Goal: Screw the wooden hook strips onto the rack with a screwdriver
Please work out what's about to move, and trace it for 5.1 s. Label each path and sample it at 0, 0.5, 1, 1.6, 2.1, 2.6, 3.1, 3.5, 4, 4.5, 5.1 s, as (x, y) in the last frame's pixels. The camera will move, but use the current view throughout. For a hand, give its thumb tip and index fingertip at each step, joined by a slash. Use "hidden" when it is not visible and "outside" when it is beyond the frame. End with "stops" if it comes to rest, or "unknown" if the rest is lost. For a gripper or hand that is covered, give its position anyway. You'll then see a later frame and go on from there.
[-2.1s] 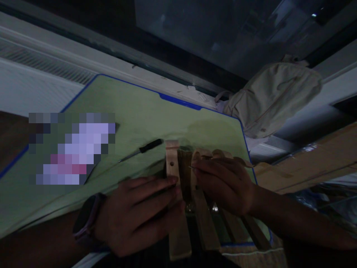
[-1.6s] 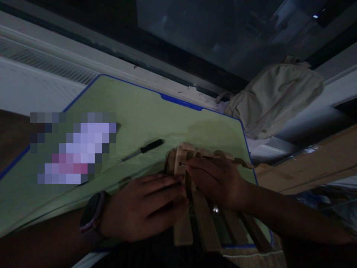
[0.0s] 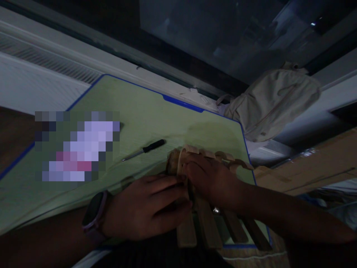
black-handled screwdriver: (146, 150) (146, 150) (146, 150) (146, 150) (146, 150) (146, 150) (141, 152) (130, 140) (198, 152) (214, 174) (155, 147)
wooden hook strip: (185, 199) (184, 200) (184, 200) (181, 199) (180, 196) (180, 190) (182, 185) (183, 186) (177, 189) stops
left hand: (184, 211)/(190, 201) (181, 210)/(187, 201) (183, 211)/(187, 202) (183, 208)/(185, 201) (180, 206)/(182, 201) (179, 243)/(185, 199) (175, 255)/(178, 204) (173, 256)/(180, 200) (165, 170)/(159, 152) (232, 194)/(216, 174) (141, 116)/(136, 107)
right hand: (189, 170)/(184, 173) (191, 170)/(184, 174) (188, 171)/(182, 173) (185, 173)/(181, 174) (188, 176)/(182, 174) (178, 159)/(181, 155) (147, 141)/(150, 147) (137, 134)/(138, 137) (187, 161)/(187, 150) (200, 179)/(207, 168) (287, 170)/(277, 163)

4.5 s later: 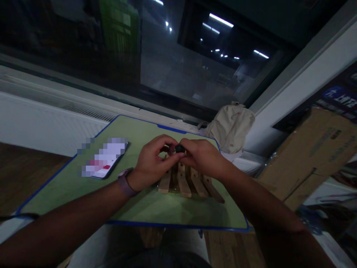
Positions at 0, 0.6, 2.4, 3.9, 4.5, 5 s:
black-handled screwdriver: (178, 149) (153, 140) (164, 150) (172, 148) (169, 148) (168, 146)
left hand: (183, 152)/(177, 146) (150, 126)/(146, 126) (156, 145)/(160, 142) (173, 145)/(175, 140) (169, 146)/(165, 141) (171, 152)/(168, 140)
right hand: (176, 158)/(179, 152) (229, 157)/(227, 155) (224, 165)/(224, 161) (178, 158)/(178, 153) (172, 154)/(168, 154) (169, 153)/(167, 153)

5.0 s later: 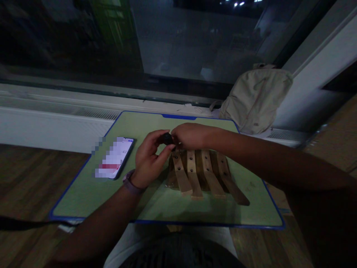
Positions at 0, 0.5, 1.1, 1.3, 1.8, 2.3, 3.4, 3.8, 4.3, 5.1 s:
black-handled screwdriver: (169, 141) (171, 143) (170, 144) (170, 143) (170, 143) (170, 142) (173, 144) (176, 141) (172, 142) (176, 143)
wooden hook strip: (180, 170) (178, 170) (174, 171) (174, 172) (173, 170) (171, 169) (173, 169) stops
left hand: (174, 147)/(168, 132) (176, 151)/(170, 138) (174, 149)/(171, 137) (168, 149)/(166, 132) (169, 148)/(167, 134) (171, 148)/(169, 135) (173, 148)/(168, 129) (179, 140)/(174, 128) (174, 139)/(169, 128) (180, 152)/(175, 135)
right hand: (175, 146)/(174, 146) (178, 149)/(174, 149) (178, 148)/(175, 148) (177, 146)/(175, 147) (178, 150)/(177, 147) (178, 147)/(171, 144) (180, 148)/(176, 152) (183, 146)/(178, 150) stops

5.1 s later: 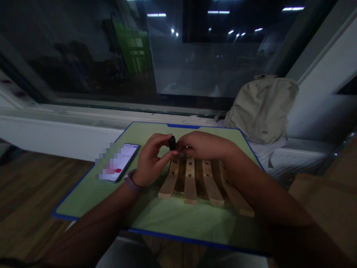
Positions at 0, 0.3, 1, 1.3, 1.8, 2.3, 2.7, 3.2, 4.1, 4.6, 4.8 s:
left hand: (177, 154)/(171, 136) (171, 150)/(171, 133) (173, 150)/(168, 135) (173, 153)/(170, 136) (170, 152)/(164, 132) (169, 147)/(163, 132) (172, 150)/(166, 137) (171, 149)/(169, 134) (173, 150)/(169, 136) (171, 150)/(169, 132) (169, 150)/(169, 133)

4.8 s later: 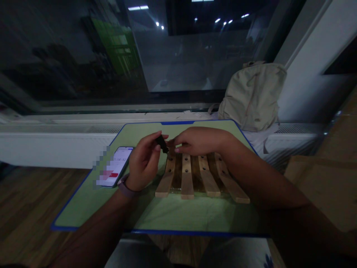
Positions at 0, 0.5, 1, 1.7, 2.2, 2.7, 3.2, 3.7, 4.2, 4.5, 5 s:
left hand: (162, 148)/(160, 131) (164, 150)/(162, 132) (167, 153)/(164, 137) (165, 149)/(162, 134) (165, 149)/(163, 135) (170, 154)/(168, 140) (170, 155)/(166, 141) (168, 152)/(163, 137) (169, 151)/(164, 136) (164, 147)/(162, 131) (164, 149)/(158, 130)

